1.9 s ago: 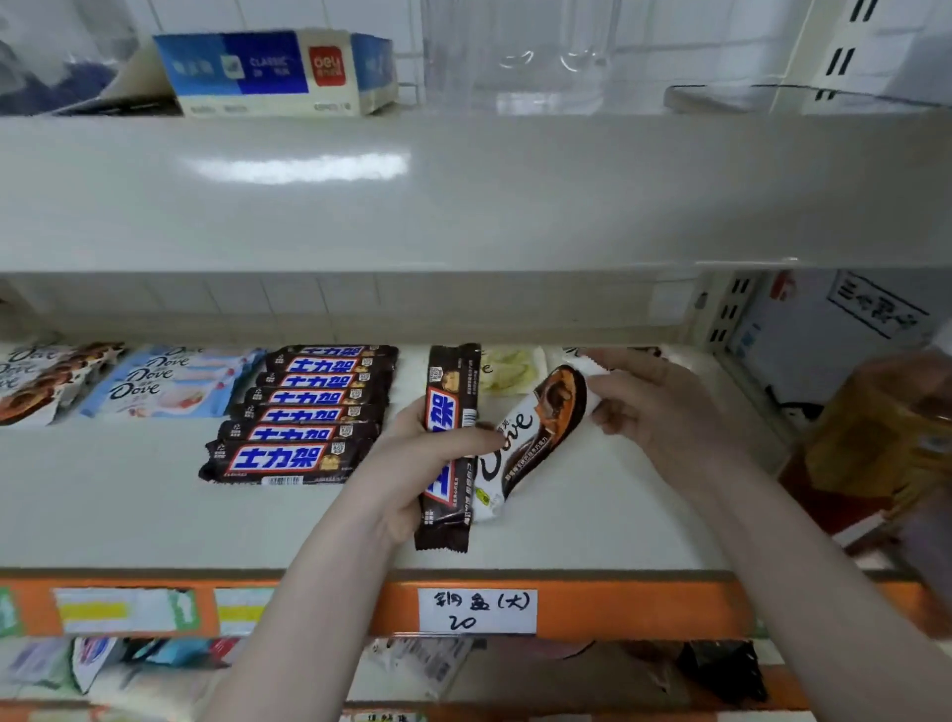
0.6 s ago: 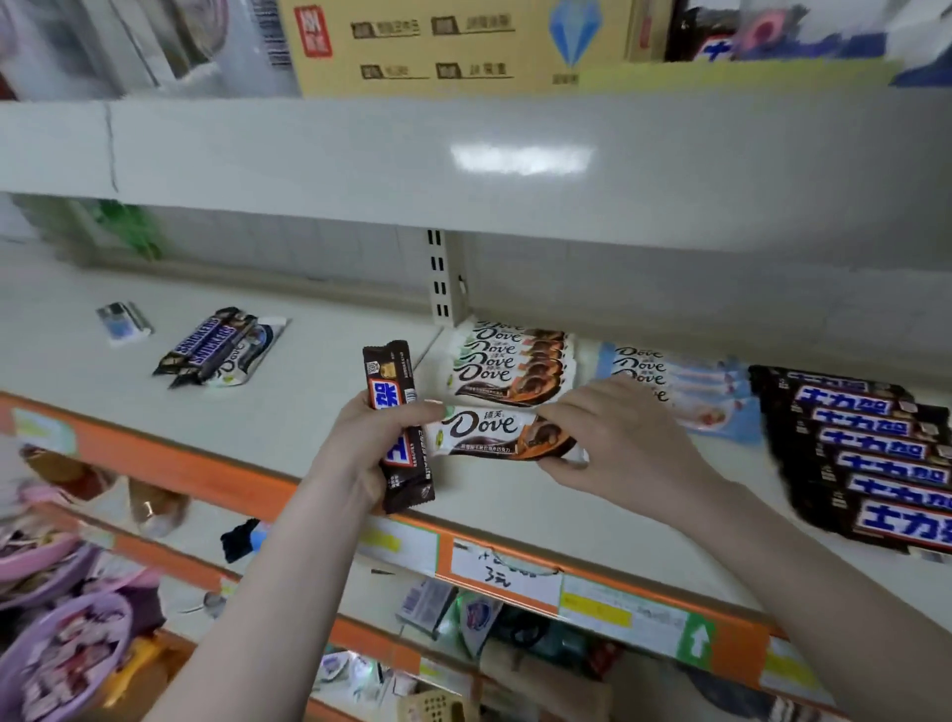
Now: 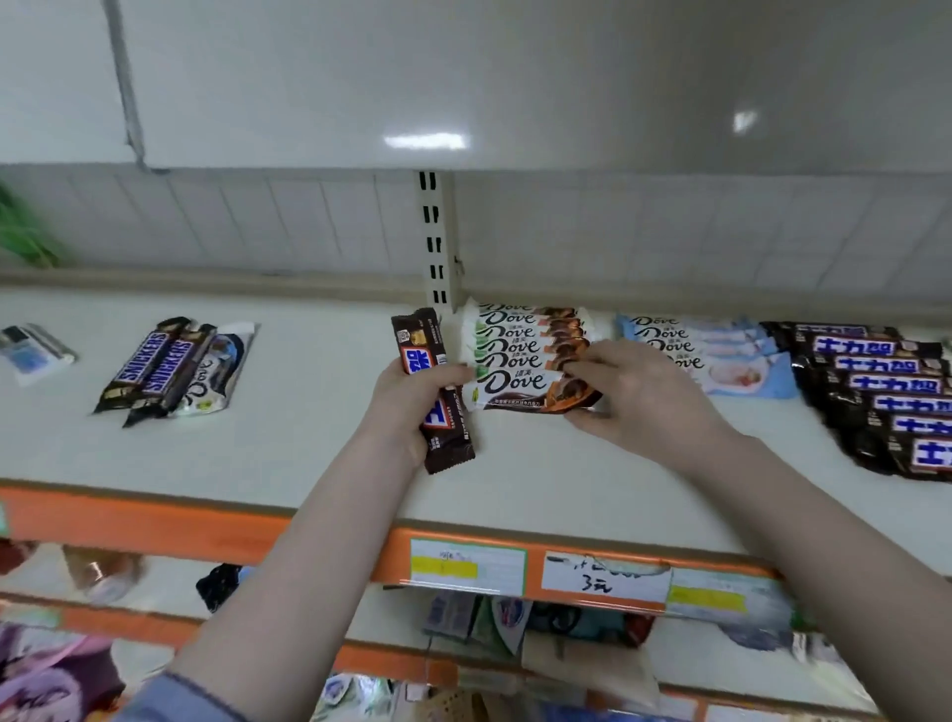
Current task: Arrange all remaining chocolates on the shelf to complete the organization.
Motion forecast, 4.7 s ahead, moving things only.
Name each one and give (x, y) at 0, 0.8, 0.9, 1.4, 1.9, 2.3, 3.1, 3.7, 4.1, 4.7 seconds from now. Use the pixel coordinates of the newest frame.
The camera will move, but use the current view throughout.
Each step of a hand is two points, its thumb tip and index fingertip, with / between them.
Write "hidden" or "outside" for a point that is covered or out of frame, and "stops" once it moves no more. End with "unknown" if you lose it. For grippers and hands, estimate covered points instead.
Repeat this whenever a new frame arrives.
brown Snickers bar: (433, 390) (409, 383) (420, 386) (602, 448) outside outside outside outside outside hidden
left hand: (478, 378)/(460, 363) (423, 344)/(428, 345) (440, 351)/(445, 348) (649, 438)/(655, 431) outside outside/(940, 473) (925, 476)/(906, 440) outside/(915, 436) (851, 499)/(785, 446) outside/(47, 669)
right hand: (578, 409)/(579, 380) (584, 391)/(585, 350) (594, 380)/(595, 344) (724, 371)/(701, 355) outside outside outside outside outside (332, 649)/(375, 534)

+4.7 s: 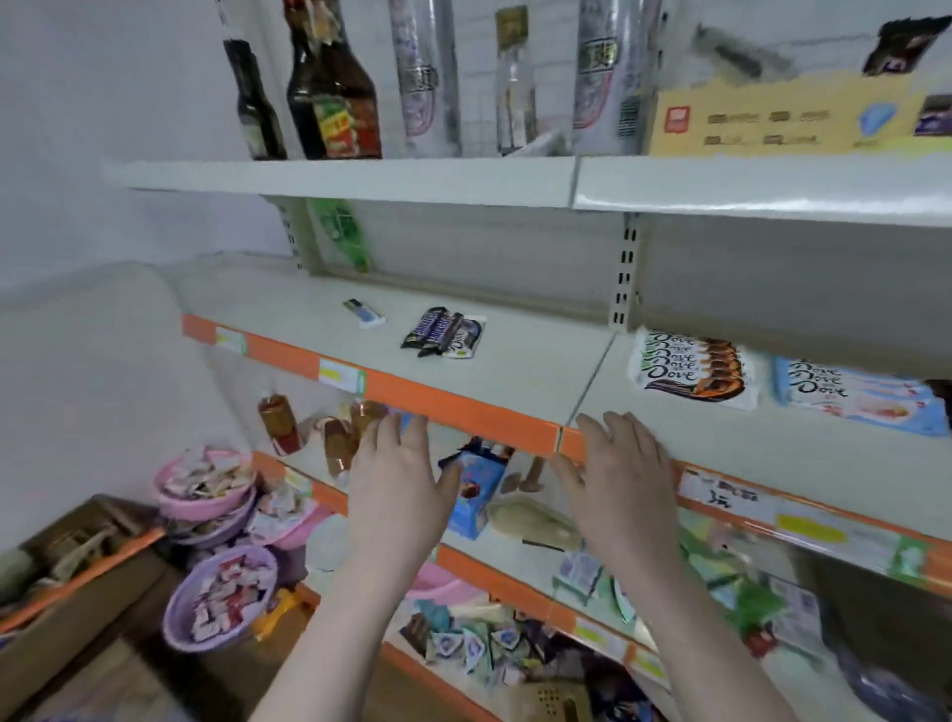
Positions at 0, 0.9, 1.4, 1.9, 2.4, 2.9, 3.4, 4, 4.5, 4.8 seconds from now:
white and blue Dove bar: (466, 336) (466, 336) (464, 331) (464, 338) (466, 339) (477, 339) (478, 337) (484, 330) (474, 339) (495, 345)
white and blue Dove bar: (363, 313) (363, 313) (390, 305) (407, 320) (447, 339) (451, 337) (462, 345) (435, 329) (381, 322) (396, 330)
brown Snickers bar: (424, 327) (424, 327) (424, 327) (424, 327) (436, 314) (440, 329) (449, 342) (422, 339) (390, 335) (400, 353)
brown Snickers bar: (442, 333) (442, 333) (442, 333) (442, 333) (448, 351) (453, 351) (462, 357) (441, 344) (390, 332) (400, 352)
left hand: (457, 453)/(422, 425) (388, 309)/(367, 302) (385, 314)/(375, 309) (409, 327)/(399, 321) (443, 327)/(438, 329) (468, 329)/(446, 332) (472, 336)/(462, 335) (449, 321)/(450, 331) (388, 295)/(396, 305) (401, 311)/(417, 325)
right hand: (555, 449)/(579, 410) (437, 328)/(458, 324) (443, 336)/(477, 331) (461, 331)/(466, 336) (469, 338)/(474, 341) (480, 336)/(483, 332) (484, 341)/(480, 333) (475, 333)/(493, 317) (478, 324)/(501, 332) (487, 331)/(554, 339)

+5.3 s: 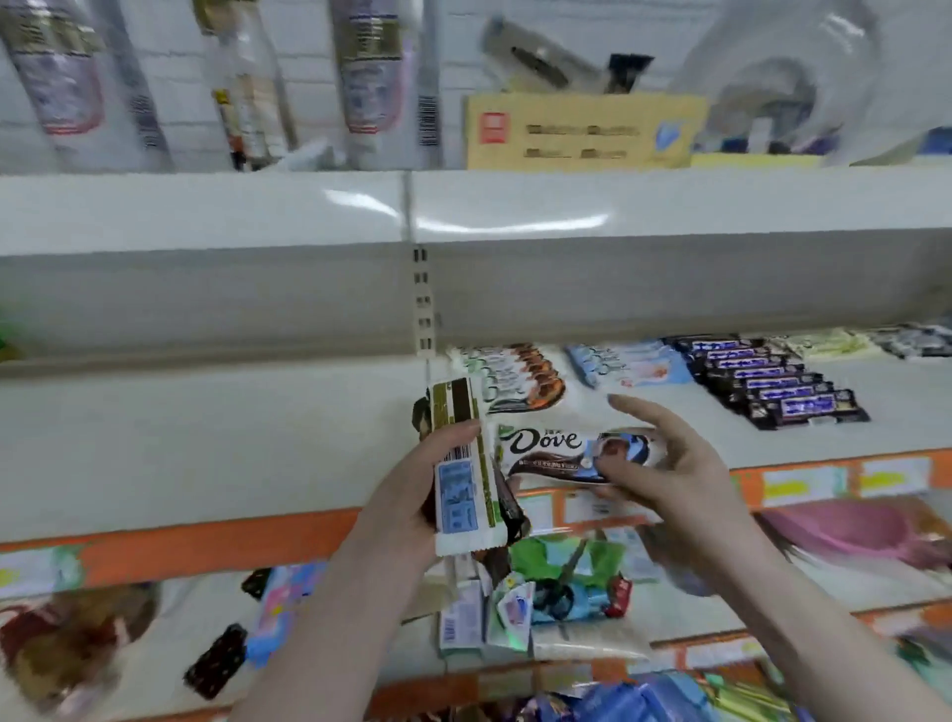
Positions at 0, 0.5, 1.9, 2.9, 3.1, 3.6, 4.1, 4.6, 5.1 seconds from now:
white and blue Dove bar: (577, 451) (797, 404) outside outside outside outside outside outside outside
white and blue Dove bar: (463, 464) (665, 426) outside outside outside (949, 367) (944, 358) (950, 370) outside
brown Snickers bar: (494, 499) (710, 462) outside outside outside outside outside (935, 387) (921, 375)
brown Snickers bar: (510, 509) (713, 464) outside outside outside outside outside outside (937, 386)
left hand: (489, 438)/(497, 453) (690, 399)/(693, 410) outside outside outside outside outside/(947, 349) (910, 343)/(906, 359) (945, 347)/(891, 355)
right hand: (592, 458)/(601, 403) (764, 448)/(748, 393) outside (950, 350)/(942, 338) outside/(942, 337) outside/(922, 341) outside/(936, 333) outside/(942, 355) outside

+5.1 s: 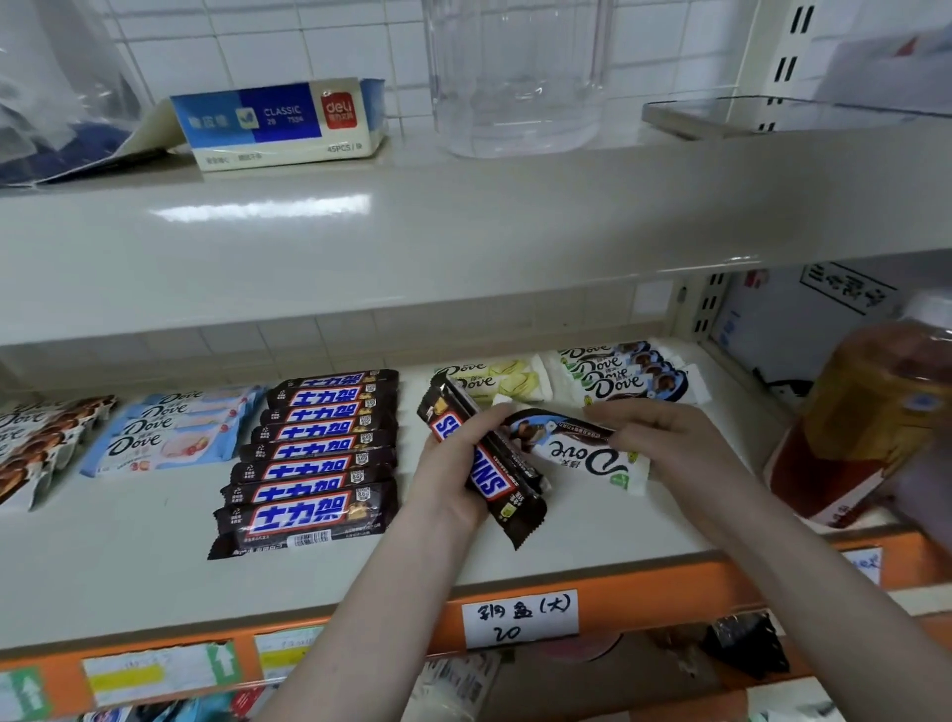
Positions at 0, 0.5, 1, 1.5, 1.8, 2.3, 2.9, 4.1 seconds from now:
white and blue Dove bar: (577, 447) (567, 461) (582, 406) (588, 433) (603, 454) (637, 411) stops
brown Snickers bar: (480, 459) (494, 467) (497, 478) (488, 459) (507, 471) (499, 473) (498, 473) (131, 597)
brown Snickers bar: (524, 469) (532, 472) (530, 476) (520, 461) (538, 476) (531, 475) (528, 472) (240, 488)
left hand: (522, 416)/(505, 413) (542, 429)/(527, 414) (550, 447)/(532, 432) (545, 440)/(530, 423) (565, 446)/(553, 435) (539, 434)/(533, 438) (533, 438)/(532, 439) (185, 520)/(206, 519)
right hand: (607, 440)/(580, 408) (577, 460)/(562, 433) (590, 418)/(588, 413) (601, 437)/(584, 381) (608, 472)/(580, 413) (643, 412)/(629, 379) (660, 404)/(636, 377) (339, 428)/(318, 424)

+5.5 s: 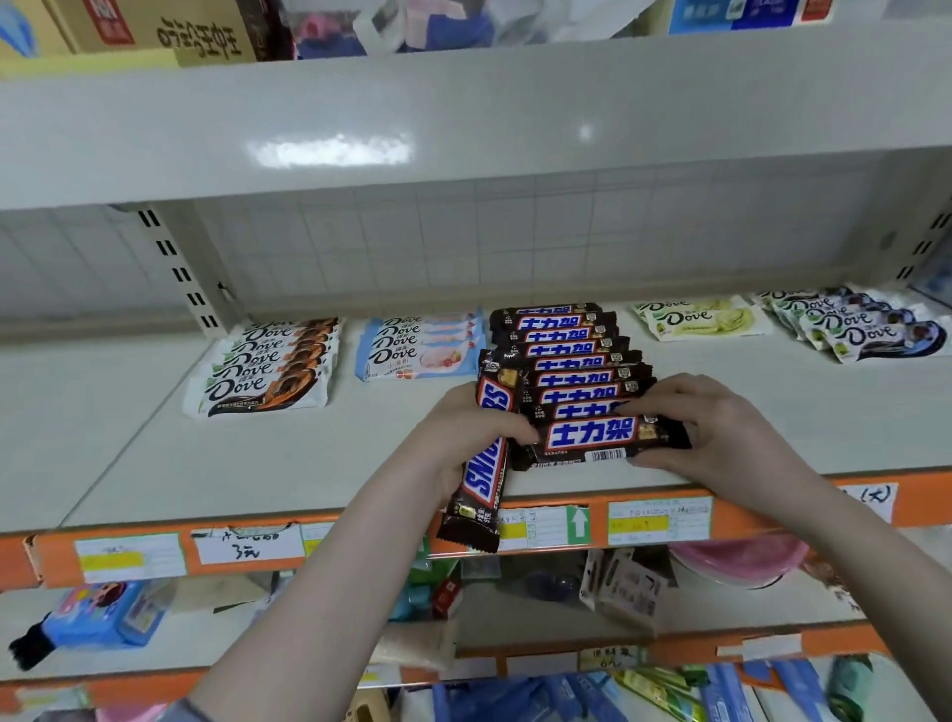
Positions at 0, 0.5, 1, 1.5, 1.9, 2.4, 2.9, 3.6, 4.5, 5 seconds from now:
brown Snickers bar: (485, 451) (486, 428) (557, 368) (607, 393) (633, 420) (598, 408) (643, 436) (610, 459) stops
left hand: (538, 441)/(535, 410) (531, 385)/(521, 373) (545, 304)/(562, 311) (576, 388)/(576, 375) (570, 405)/(567, 388) (597, 380)/(606, 364) (608, 461)/(623, 417) (561, 472)/(567, 430) (577, 409)/(552, 356) (581, 415)/(549, 357)
right hand: (632, 461)/(617, 409) (644, 457)/(629, 409) (616, 389)/(568, 409) (649, 430)/(649, 365) (678, 441)/(666, 400) (668, 354)/(654, 331) (696, 391)/(700, 383) (661, 458)/(654, 421) (614, 404)/(599, 353) (597, 360)/(581, 330)

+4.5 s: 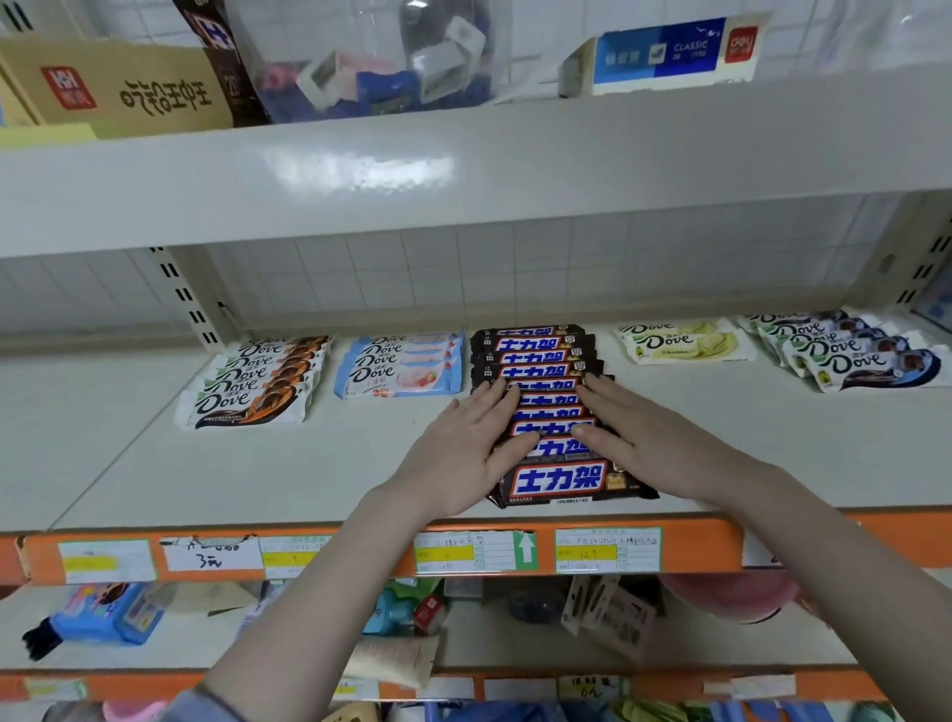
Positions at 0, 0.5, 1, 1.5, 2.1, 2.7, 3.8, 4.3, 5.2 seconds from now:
left hand: (536, 432)/(519, 379) (536, 439)/(516, 380) (535, 436)/(514, 379) (519, 400)/(508, 366) (496, 351)/(490, 347) (488, 350)/(486, 345) (498, 331)/(501, 334) (499, 331)/(495, 323) (502, 325)/(492, 325)
right hand: (569, 430)/(566, 376) (561, 384)/(553, 353) (526, 345)/(522, 346) (541, 327)/(535, 326) (543, 336)/(534, 318) (552, 329)/(543, 314) (547, 328)/(542, 329) (553, 334)/(547, 319) (585, 320)/(578, 316)

